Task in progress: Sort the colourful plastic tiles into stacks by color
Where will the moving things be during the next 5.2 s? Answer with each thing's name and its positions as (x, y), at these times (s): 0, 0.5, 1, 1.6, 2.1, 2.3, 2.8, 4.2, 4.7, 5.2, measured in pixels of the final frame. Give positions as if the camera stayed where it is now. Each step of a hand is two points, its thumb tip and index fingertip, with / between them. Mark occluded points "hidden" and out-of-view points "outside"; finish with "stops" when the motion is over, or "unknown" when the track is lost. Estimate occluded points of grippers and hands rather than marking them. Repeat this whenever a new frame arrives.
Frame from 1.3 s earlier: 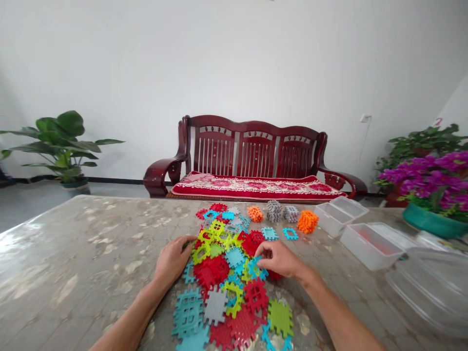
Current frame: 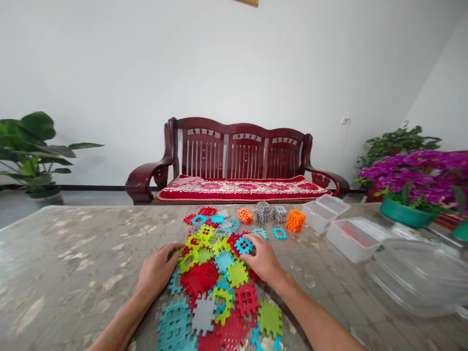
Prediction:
bright blue window tile: (244, 246) (283, 229) (280, 231) stops
light blue solid tile: (224, 261) (224, 261) (224, 261) (224, 261) (224, 261) (224, 261) (224, 261) (224, 261) (212, 254) (199, 245)
pile of colourful plastic tiles: (218, 276) (218, 276) (218, 276) (218, 276) (218, 276) (218, 276) (218, 276) (215, 284) (210, 267) (203, 257)
left hand: (177, 252)/(184, 247) (177, 252)/(184, 247) (177, 253)/(184, 247) (177, 252)/(185, 247) (178, 252)/(185, 247) (177, 253)/(185, 247) (177, 253)/(185, 247) (201, 260)/(203, 249) (223, 336)/(232, 286) (209, 297)/(215, 267)
right hand: (245, 254)/(242, 236) (281, 231)/(288, 222) (278, 235)/(283, 222) (260, 244)/(257, 242) (241, 275)/(236, 261) (241, 273)/(237, 262) (251, 249)/(245, 242) outside/(252, 277) (252, 337)/(240, 270) (239, 282)/(237, 254)

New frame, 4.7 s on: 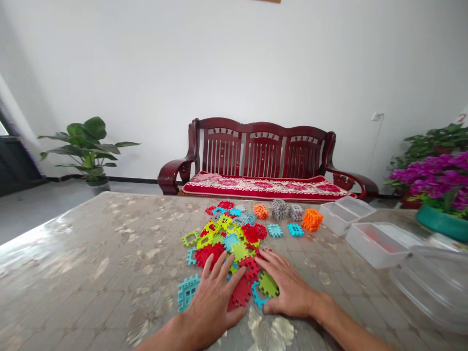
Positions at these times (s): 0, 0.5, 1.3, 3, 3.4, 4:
light blue solid tile: (230, 242) (220, 232) stops
pile of colourful plastic tiles: (229, 253) (223, 243) (223, 249) stops
left hand: (240, 310)/(248, 271) (228, 276)/(234, 253) (176, 236)/(178, 232) unknown
right hand: (265, 316)/(256, 258) (255, 267)/(253, 244) (265, 248)/(259, 241) (264, 252)/(256, 244) (264, 253)/(254, 244) (266, 251)/(256, 248)

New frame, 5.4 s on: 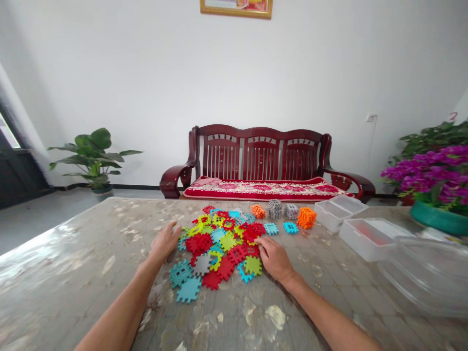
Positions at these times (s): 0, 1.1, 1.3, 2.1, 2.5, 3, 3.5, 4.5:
left hand: (179, 226)/(177, 224) (186, 234)/(186, 229) (186, 234)/(186, 228) (187, 234)/(186, 228) (187, 233)/(187, 228) (187, 234)/(188, 228) (188, 233)/(189, 228) (191, 234)/(196, 230)
right hand: (263, 246)/(253, 242) (261, 249)/(253, 246) (261, 248)/(252, 246) (260, 248)/(253, 247) (260, 249)/(252, 249) (259, 252)/(251, 251) (249, 242)/(241, 239) (222, 219)/(220, 216)

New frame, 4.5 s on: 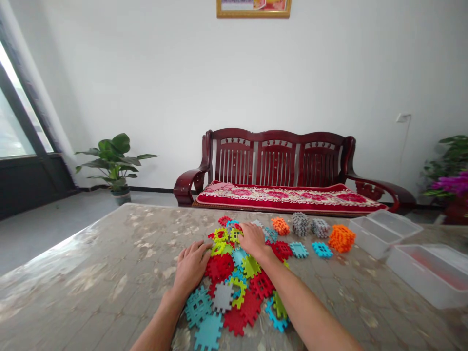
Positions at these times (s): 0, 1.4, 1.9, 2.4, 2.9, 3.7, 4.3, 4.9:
light blue solid tile: (239, 255) (243, 259) (258, 267) (263, 271) (263, 272) (298, 248) stops
right hand: (241, 235)/(239, 231) (243, 264)/(239, 253) (272, 268)/(260, 266) (275, 282)/(260, 260) (267, 285)/(255, 260) (306, 255)/(296, 233) (299, 254)/(291, 238) (266, 260)/(252, 250)

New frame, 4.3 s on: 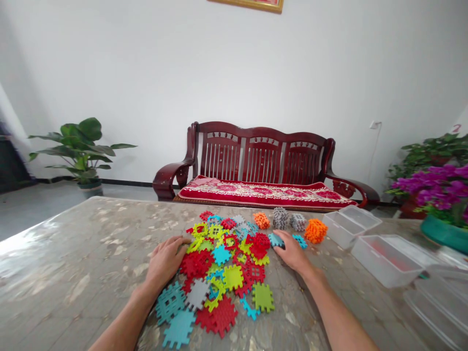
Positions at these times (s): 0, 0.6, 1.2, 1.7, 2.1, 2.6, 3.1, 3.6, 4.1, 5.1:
bright blue solid tile: (221, 254) (221, 254) (220, 254) (261, 231) (300, 238) stops
right hand: (277, 247)/(271, 232) (245, 253)/(232, 244) (228, 259)/(216, 250) (266, 240)/(257, 222) (309, 246)/(299, 229) (304, 245)/(296, 233) (263, 245)/(258, 234) (239, 257)/(232, 249) (246, 234)/(244, 237) (259, 241)/(252, 239)

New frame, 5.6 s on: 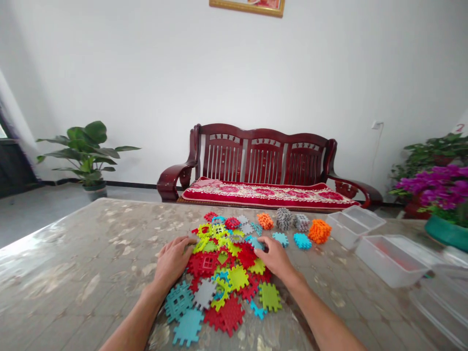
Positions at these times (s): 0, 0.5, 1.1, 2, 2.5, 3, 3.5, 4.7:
light blue solid tile: (253, 242) (280, 231) (279, 236) stops
right hand: (257, 250)/(256, 242) (278, 234)/(282, 226) (276, 243)/(285, 227) (281, 243)/(285, 228) (281, 244)/(285, 229) (281, 244)/(285, 229) (280, 245)/(282, 229) (237, 223)/(233, 220)

